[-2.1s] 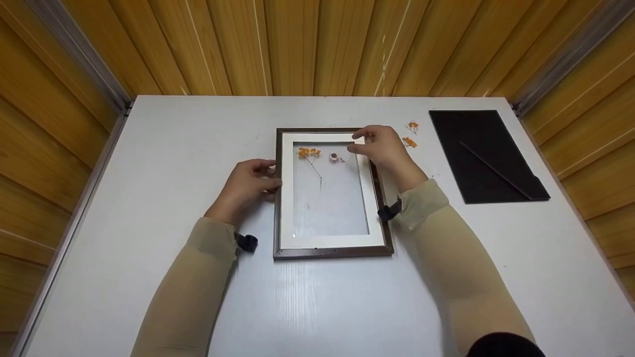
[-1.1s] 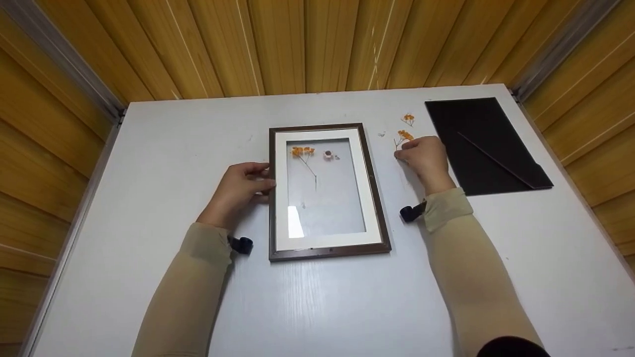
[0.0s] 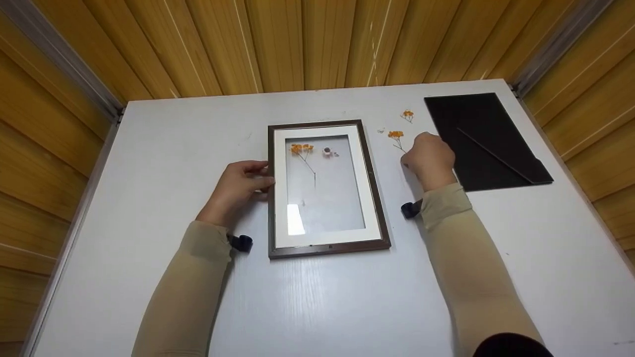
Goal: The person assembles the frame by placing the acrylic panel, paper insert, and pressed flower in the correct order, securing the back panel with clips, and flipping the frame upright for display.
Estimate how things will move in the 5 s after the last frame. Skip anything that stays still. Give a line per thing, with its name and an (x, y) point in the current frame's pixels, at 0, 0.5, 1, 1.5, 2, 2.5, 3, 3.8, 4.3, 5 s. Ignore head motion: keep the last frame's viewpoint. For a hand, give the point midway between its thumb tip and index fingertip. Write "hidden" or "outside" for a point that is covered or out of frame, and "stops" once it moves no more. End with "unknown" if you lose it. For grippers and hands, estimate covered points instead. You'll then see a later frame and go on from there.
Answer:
long-stemmed orange pressed flower: (396, 138) (401, 140) (404, 142) (392, 125) (357, 126) (328, 157) (324, 160) (324, 162) stops
right hand: (419, 163) (422, 165) (423, 168) (408, 160) (382, 160) (364, 180) (359, 182) (358, 186) (356, 184) (417, 116)

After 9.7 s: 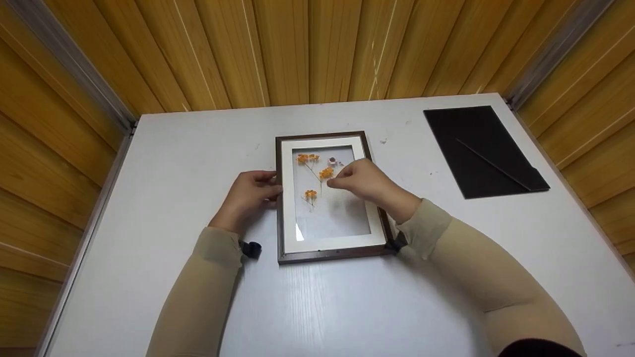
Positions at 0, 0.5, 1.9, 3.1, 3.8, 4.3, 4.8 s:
black frame back panel: (483, 150) (483, 150) (483, 150) (479, 148) (473, 145) (469, 144) (464, 143)
right hand: (338, 190) (410, 168) (534, 150) (529, 171) (527, 163) unknown

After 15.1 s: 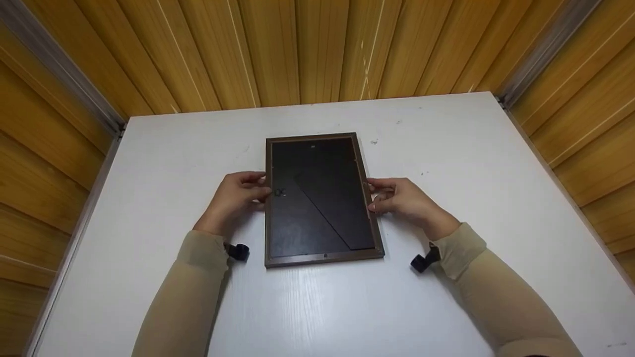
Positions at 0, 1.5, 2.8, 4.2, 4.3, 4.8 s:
left hand: (272, 186) (274, 206) (277, 202) (295, 218) stops

